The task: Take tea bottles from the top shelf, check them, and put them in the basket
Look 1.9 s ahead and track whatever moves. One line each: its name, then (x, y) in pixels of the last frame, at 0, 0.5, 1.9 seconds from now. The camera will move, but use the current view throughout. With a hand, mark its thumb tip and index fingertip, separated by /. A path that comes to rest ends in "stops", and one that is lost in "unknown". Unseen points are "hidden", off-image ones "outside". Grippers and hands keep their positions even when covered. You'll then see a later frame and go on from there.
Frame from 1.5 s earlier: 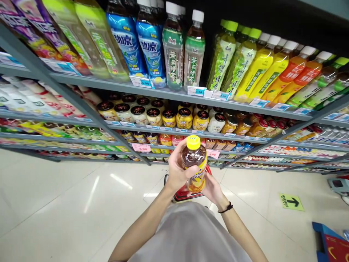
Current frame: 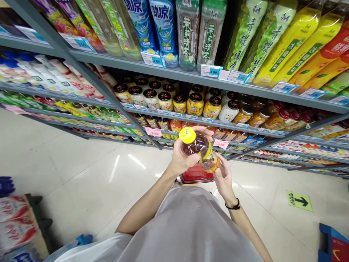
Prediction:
left hand: (200, 161)/(204, 130) (198, 154)/(194, 131) (189, 138)/(191, 141)
right hand: (217, 167)/(215, 154) (207, 173)/(223, 169) (199, 175)/(208, 163)

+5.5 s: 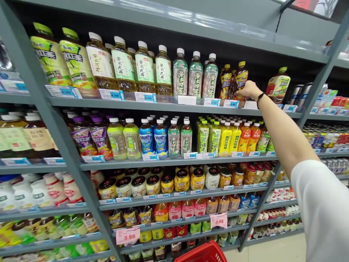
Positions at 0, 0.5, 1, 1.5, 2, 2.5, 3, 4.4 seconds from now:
yellow-capped iced tea bottle: (240, 82) (273, 63) (214, 225) (198, 251) outside outside outside outside
right hand: (239, 89)/(243, 90) (254, 81)/(267, 77) (208, 235)/(214, 219) outside/(204, 251) outside outside outside outside

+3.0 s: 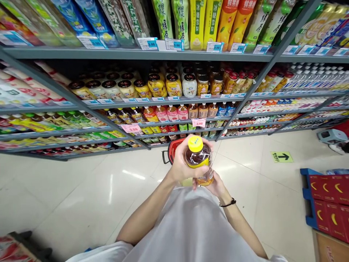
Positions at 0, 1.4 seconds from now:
yellow-capped iced tea bottle: (199, 159) (194, 153)
left hand: (209, 170)/(204, 144) (191, 130)/(191, 129)
right hand: (213, 169)/(196, 174) (211, 175)/(202, 169)

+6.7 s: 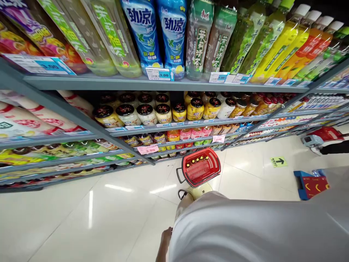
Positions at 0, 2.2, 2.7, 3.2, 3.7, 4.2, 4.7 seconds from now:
yellow-capped iced tea bottle: hidden (310, 154) (256, 183) (282, 199) (289, 239) outside outside

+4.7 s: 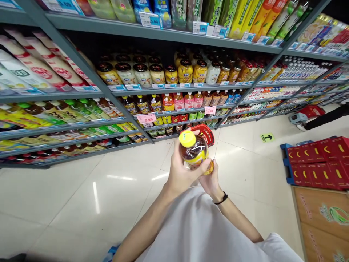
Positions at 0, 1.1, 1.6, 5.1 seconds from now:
yellow-capped iced tea bottle: (196, 153) (186, 162) (193, 164) hidden
left hand: (209, 162)/(194, 136) (143, 209)/(170, 166) (176, 201)/(185, 166) unknown
right hand: (214, 158)/(196, 156) (175, 186)/(187, 163) (177, 187)/(189, 160) outside

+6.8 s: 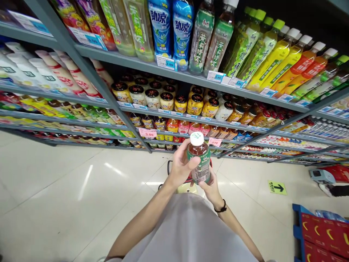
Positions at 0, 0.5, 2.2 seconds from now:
left hand: (198, 159)/(198, 142) (189, 148)/(196, 138) (199, 144)/(200, 145)

